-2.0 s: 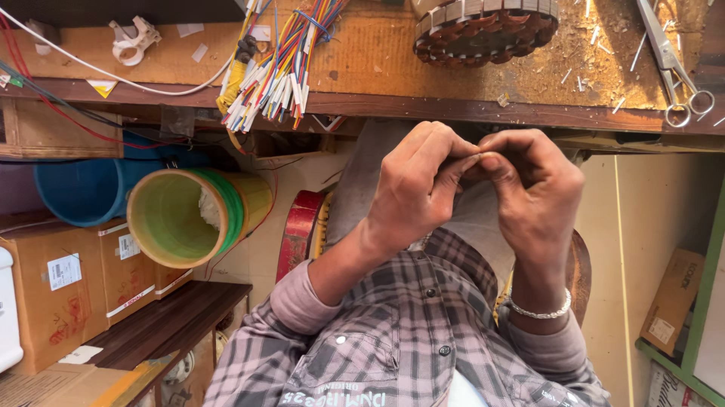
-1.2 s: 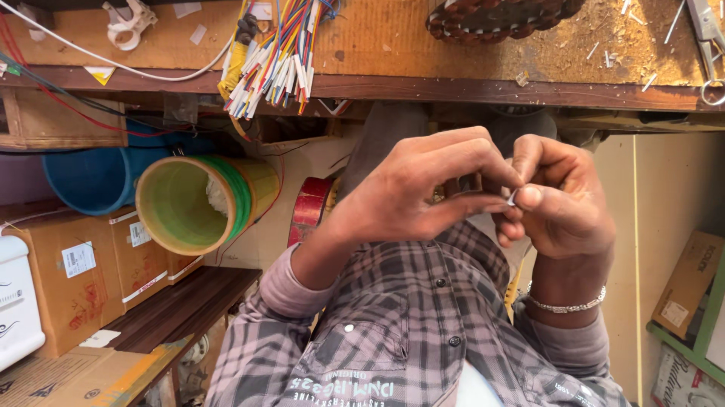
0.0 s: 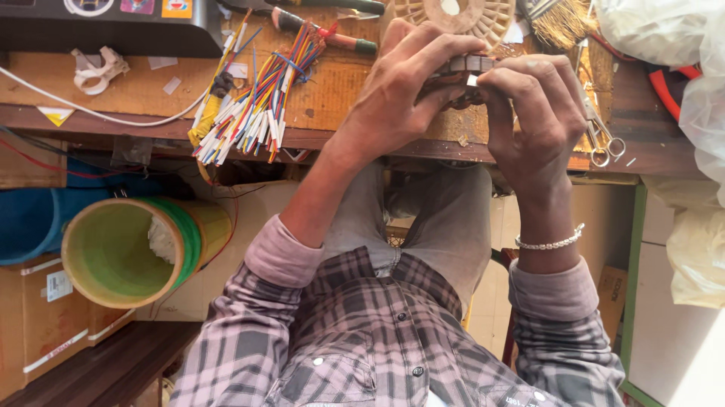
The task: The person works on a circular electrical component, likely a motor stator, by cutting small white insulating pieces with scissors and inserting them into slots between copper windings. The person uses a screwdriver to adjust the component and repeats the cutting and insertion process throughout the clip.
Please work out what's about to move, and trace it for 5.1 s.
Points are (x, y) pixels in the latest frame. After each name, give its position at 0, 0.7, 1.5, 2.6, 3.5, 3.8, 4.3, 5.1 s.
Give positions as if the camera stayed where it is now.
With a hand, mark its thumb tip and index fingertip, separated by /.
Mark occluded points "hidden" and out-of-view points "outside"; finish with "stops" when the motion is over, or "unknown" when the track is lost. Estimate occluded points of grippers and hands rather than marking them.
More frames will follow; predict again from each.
copper-wound motor stator: (453, 75) (449, 85) (440, 82) (457, 78) (455, 74) (453, 64) (467, 65) (453, 97)
small white insulating piece: (472, 80) (472, 88) (459, 86) (472, 81) hidden hidden (485, 70) (468, 109)
left hand: (458, 91)/(478, 39) (454, 99)/(466, 51) (445, 91)/(444, 48) (470, 89)/(460, 55) (448, 88)/(468, 52) (445, 77)/(465, 42) (466, 81)/(473, 43) (463, 121)/(457, 66)
right hand: (488, 78)/(491, 78) (490, 95)/(488, 91) (471, 85)/(477, 86) (485, 84)/(478, 80) (467, 109)/(476, 83) (467, 105)/(472, 77) (495, 86)/(489, 67) (461, 116)/(481, 72)

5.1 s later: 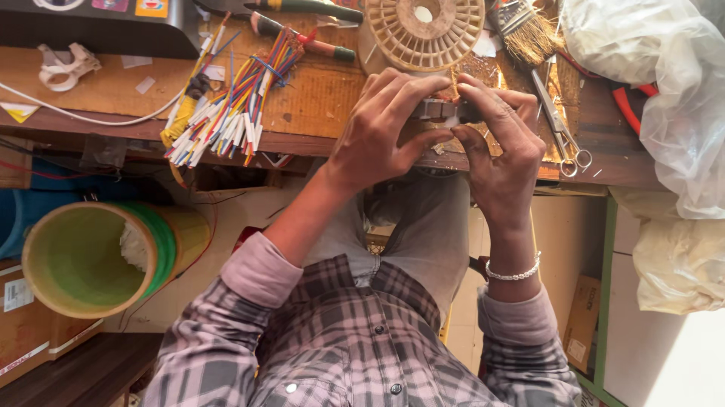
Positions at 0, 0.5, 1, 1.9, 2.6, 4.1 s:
copper-wound motor stator: (436, 111) (433, 115) (436, 111) (433, 114) (437, 115) (428, 90)
left hand: (446, 133)/(440, 81) (447, 125)/(431, 89) (446, 121)/(430, 85) (447, 123)/(424, 93) (448, 122)/(430, 93) (426, 104)/(412, 67)
right hand: (445, 128)/(463, 87) (439, 127)/(457, 87) (438, 125)/(459, 86) (436, 125)/(452, 91) (442, 123)/(457, 97) (459, 101)/(472, 58)

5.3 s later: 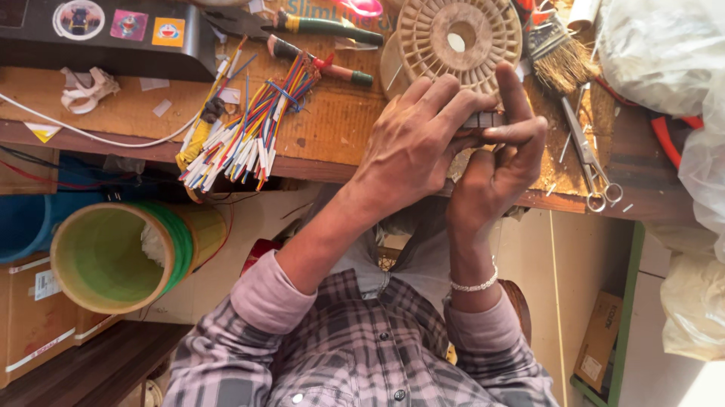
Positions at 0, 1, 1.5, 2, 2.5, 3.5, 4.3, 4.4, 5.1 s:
steel scissors: (583, 154) (583, 154) (583, 154) (583, 154) (583, 154) (605, 233) (492, 258) (490, 258) (524, 252)
small white insulating piece: hidden hidden hidden (529, 84) (512, 211) (505, 220) (501, 215) (499, 214) (486, 221)
left hand: (470, 138)/(484, 100) (469, 150)/(470, 101) (459, 150)/(471, 53) (452, 155)/(455, 118) (482, 226)/(492, 185) (500, 214)/(503, 215) (501, 208)/(500, 209) (498, 206)/(497, 209) (480, 224)/(490, 193)
right hand: (481, 147)/(488, 140) (546, 105)/(553, 101) (515, 74)/(530, 68) (540, 84)/(554, 53) (521, 203)/(527, 203) (554, 258)/(561, 233) (466, 319)/(452, 280) (464, 315)/(452, 281) (481, 312)/(469, 273)

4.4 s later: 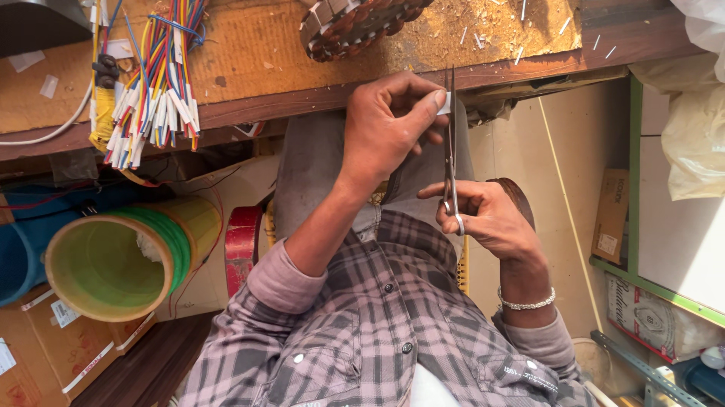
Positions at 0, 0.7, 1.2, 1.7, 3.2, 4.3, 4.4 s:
steel scissors: (451, 158) (478, 141) (434, 175) (426, 172) (467, 161) (509, 13) (509, 13)
small white insulating piece: (444, 103) (430, 115) (438, 113) (434, 112) (415, 98) (392, 114) (392, 115)
left hand: (439, 94)/(442, 98) (422, 120)/(427, 81) (430, 106)/(434, 102) (427, 105)/(431, 104) (401, 99)/(415, 81) (378, 123)/(380, 114) (380, 122)/(383, 111)
right hand: (440, 228)/(426, 198) (455, 219)/(442, 184) (422, 247)/(402, 202) (416, 249)/(398, 202) (453, 217)/(442, 194) (398, 120)/(401, 99) (398, 120)/(403, 108)

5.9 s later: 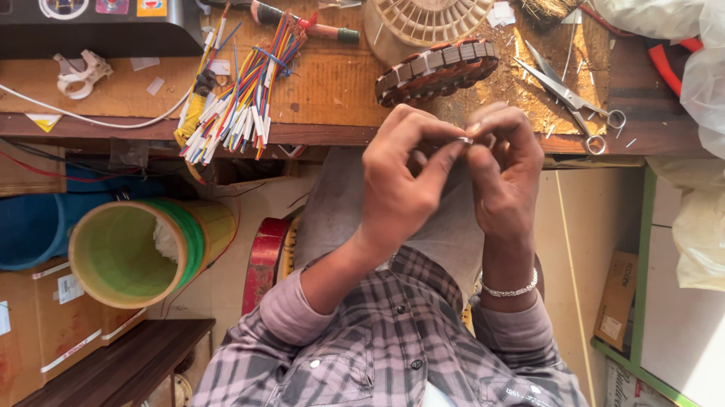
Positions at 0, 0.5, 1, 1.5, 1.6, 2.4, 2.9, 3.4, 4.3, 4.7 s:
copper-wound motor stator: (436, 72) (436, 72) (436, 72) (436, 72) (436, 72) (436, 72) (446, 63) (435, 64) (433, 63) (437, 56)
small white insulating piece: (466, 140) (460, 155) (459, 164) (461, 156) (462, 164) (487, 180) (483, 55) (458, 62) (449, 67) (452, 60)
left hand: (462, 139)/(461, 126) (450, 161)/(449, 148) (453, 166)/(449, 159) (452, 158)/(449, 147) (451, 164)/(448, 151) (478, 186)/(478, 170) (454, 89)/(462, 15) (438, 79)/(463, 28) (436, 77)/(440, 35) (451, 71)/(445, 36)
right hand: (474, 143)/(478, 136) (460, 148)/(474, 143) (454, 165)/(472, 158) (458, 159)/(470, 152) (458, 165)/(474, 152) (496, 176)/(490, 176) (488, 49)/(502, 49) (478, 64)/(473, 61) (462, 66)/(465, 68) (465, 63)/(463, 56)

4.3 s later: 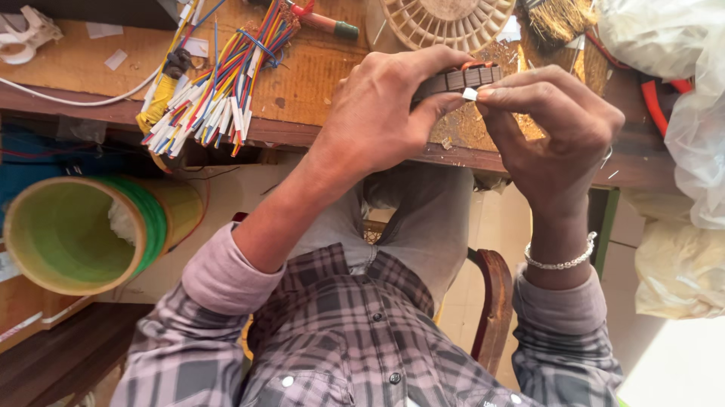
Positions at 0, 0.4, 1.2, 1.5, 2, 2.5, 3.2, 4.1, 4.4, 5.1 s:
copper-wound motor stator: (449, 85) (454, 78) (453, 88) (451, 83) (450, 87) (440, 116) (436, 128) (433, 120) (453, 124) (448, 125)
small white insulating piece: (470, 94) (474, 88) (481, 95) (482, 91) (480, 97) (457, 126) (448, 140) hidden hidden hidden
left hand: (450, 100)/(461, 57) (468, 96)/(466, 58) (476, 105)/(465, 70) (469, 101)/(457, 68) (468, 104)/(459, 68) (449, 132)/(451, 94) (449, 145)/(433, 96) (447, 129)/(428, 96) (446, 140)/(436, 88) (452, 140)/(438, 99)
right hand: (482, 94)/(487, 99) (486, 92)/(488, 87) (501, 110)/(492, 105) (491, 98)/(486, 93) (489, 104)/(492, 97) (462, 126)/(496, 105) (440, 148)/(470, 105) (442, 128)/(465, 99) (538, 131)/(539, 112) (540, 9)/(530, 9)

